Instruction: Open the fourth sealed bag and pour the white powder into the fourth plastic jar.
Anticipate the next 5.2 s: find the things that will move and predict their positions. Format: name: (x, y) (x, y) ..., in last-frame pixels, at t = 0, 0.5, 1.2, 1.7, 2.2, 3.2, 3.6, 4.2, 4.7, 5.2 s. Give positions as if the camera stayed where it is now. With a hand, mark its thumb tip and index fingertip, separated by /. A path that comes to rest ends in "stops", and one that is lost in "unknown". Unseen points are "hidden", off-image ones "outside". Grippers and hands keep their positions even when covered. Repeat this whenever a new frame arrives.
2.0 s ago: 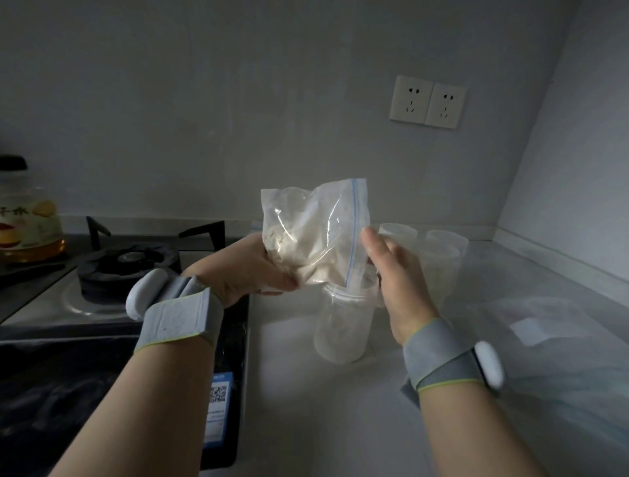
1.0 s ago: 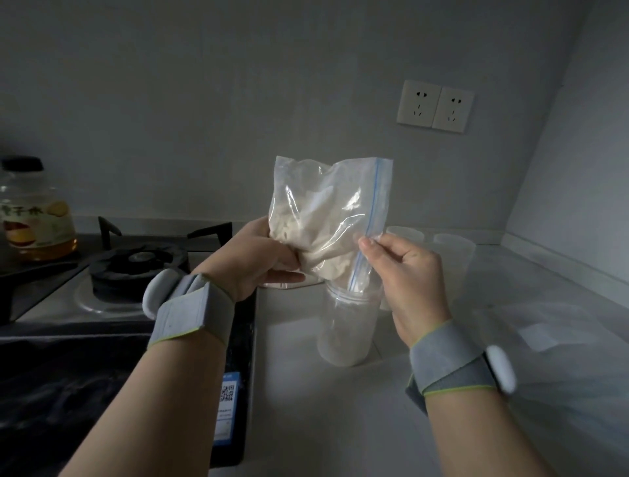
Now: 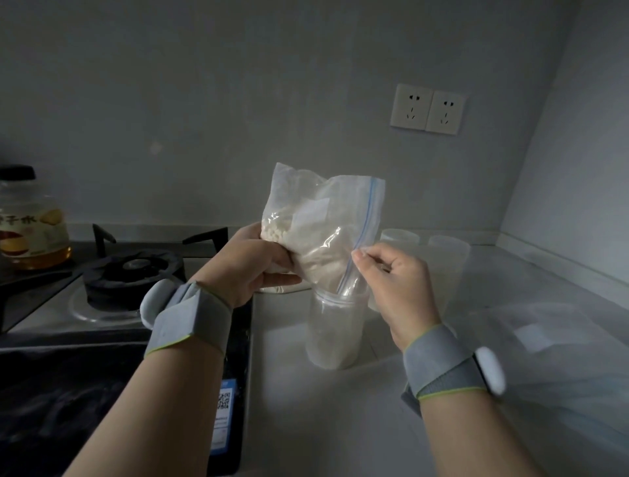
clear zip bag of white powder: (324, 228) (323, 232) (330, 223) (332, 215) (334, 215) (338, 216) (336, 219) (340, 216) stops
left hand: (290, 266)/(306, 235) (294, 265)/(312, 233) (299, 255)/(317, 218) (305, 244)/(313, 207) (311, 241)/(315, 200) (314, 231)/(310, 200) (314, 238)/(313, 203) (318, 233)/(318, 196) (314, 232)/(315, 195) (313, 233)/(313, 195)
right hand: (350, 247)/(349, 263) (348, 250)/(348, 259) (357, 242)/(357, 256) (356, 241)/(355, 254) (353, 243)/(354, 258) (356, 246)/(357, 256) (355, 248)/(357, 257) (359, 244)/(360, 253) (360, 239)/(362, 255) (360, 238)/(360, 254)

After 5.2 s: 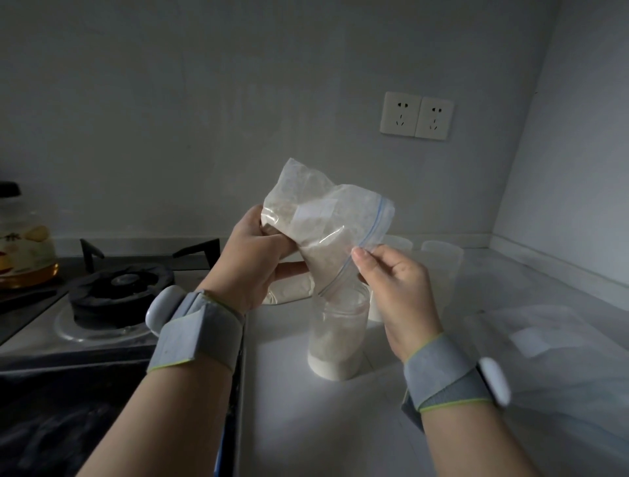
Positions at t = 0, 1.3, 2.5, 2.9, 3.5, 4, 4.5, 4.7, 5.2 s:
left hand: (304, 243)/(304, 205) (288, 235)/(288, 213) (287, 224)/(297, 211) (289, 221)/(297, 209) (290, 221)/(298, 208) (289, 226)/(296, 208) (282, 233)/(293, 216) (275, 236)/(285, 220) (266, 236)/(275, 218)
right hand: (352, 247)/(352, 264) (353, 249)/(356, 259) (343, 256)/(348, 267) (342, 256)/(349, 265) (344, 257)/(352, 267) (346, 254)/(354, 266) (356, 248)/(367, 267) (353, 248)/(364, 269) (349, 251)/(353, 270)

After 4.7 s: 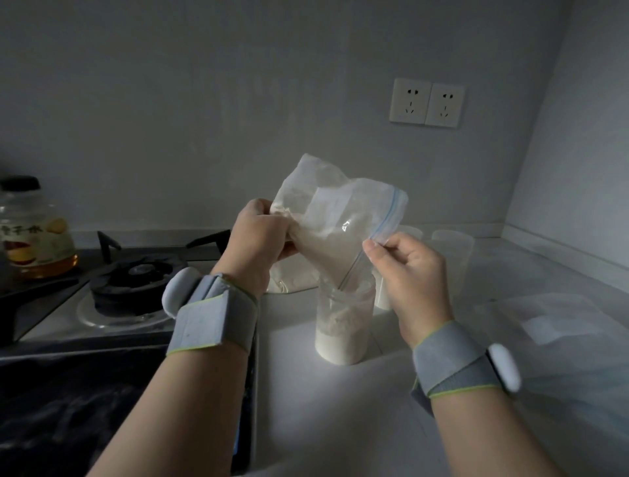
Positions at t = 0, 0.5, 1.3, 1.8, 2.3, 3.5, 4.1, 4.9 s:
clear zip bag of white powder: (337, 217) (335, 218) (346, 212) (344, 214) (340, 220) (340, 228) (347, 216) (350, 206)
left hand: (286, 225)/(295, 209) (277, 225)/(286, 207) (288, 217)/(295, 205) (282, 218)/(286, 201) (283, 210)/(286, 197) (285, 241)/(298, 231) (313, 236)/(317, 233) (302, 218)/(311, 211)
right hand: (363, 236)/(375, 256) (360, 240)/(364, 258) (358, 240)/(366, 261) (359, 240)/(366, 261) (357, 246)/(364, 260) (358, 246)/(365, 257) (364, 239)/(367, 253) (359, 238)/(362, 247)

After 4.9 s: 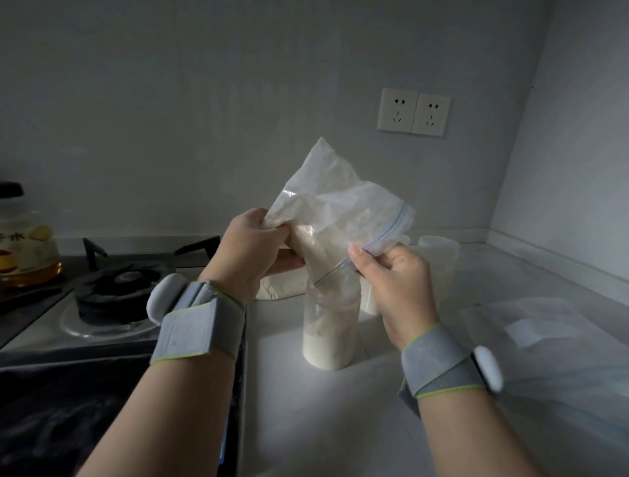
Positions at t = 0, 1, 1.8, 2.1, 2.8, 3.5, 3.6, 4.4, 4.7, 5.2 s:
clear zip bag of white powder: (337, 213) (341, 208) (340, 210) (336, 215) (337, 216) (343, 208) (336, 217) (343, 229) (346, 232) (347, 226)
left hand: (290, 225)/(299, 218) (288, 219)/(294, 211) (289, 216)/(295, 212) (289, 217)/(295, 214) (293, 218)/(300, 214) (290, 216)/(294, 215) (293, 219)/(298, 216) (287, 211)/(292, 215) (280, 206)/(286, 212) (279, 214)/(285, 215)
right hand: (346, 245)/(349, 254) (350, 245)/(350, 250) (355, 241)/(352, 251) (352, 242)/(352, 252) (351, 241)/(350, 249) (360, 239)/(359, 248) (353, 243)/(354, 254) (346, 244)/(341, 242) (356, 243)/(352, 236) (352, 241)/(349, 234)

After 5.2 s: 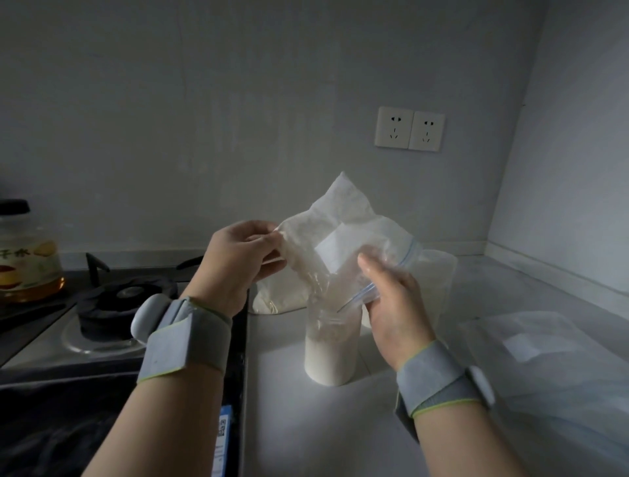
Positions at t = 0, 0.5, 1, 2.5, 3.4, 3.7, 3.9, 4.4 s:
left hand: (279, 231)/(286, 232) (264, 229)/(269, 217) (279, 227)/(289, 229) (270, 212)/(277, 215) (254, 200)/(261, 209) (268, 201)/(273, 210) (277, 200)/(283, 214) (295, 235)/(307, 241)
right hand: (350, 258)/(348, 250) (355, 258)/(351, 253) (356, 258)/(353, 253) (364, 254)/(361, 248) (365, 254)/(360, 249) (363, 253)/(358, 248) (362, 253)/(356, 247) (342, 267)/(353, 272)

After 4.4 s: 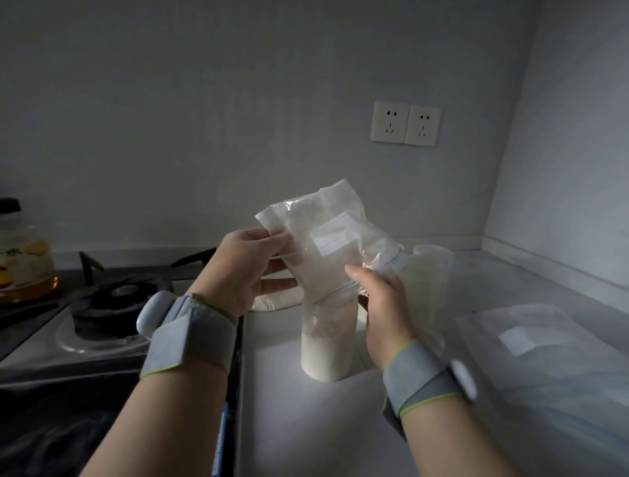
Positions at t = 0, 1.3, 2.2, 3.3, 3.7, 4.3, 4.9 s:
clear zip bag of white powder: (332, 240) (360, 216) (348, 220) (362, 213) (356, 217) (365, 215) (359, 217)
left hand: (290, 231)/(301, 236) (310, 221)/(315, 220) (309, 232)/(316, 235) (309, 241)/(317, 240) (308, 243)/(316, 241) (308, 244)/(314, 238) (313, 246)/(315, 241)
right hand: (338, 262)/(349, 267) (351, 251)/(355, 251) (333, 259)/(334, 262) (341, 257)/(343, 252) (326, 262)/(332, 259) (335, 261)/(342, 259) (333, 264)/(338, 263)

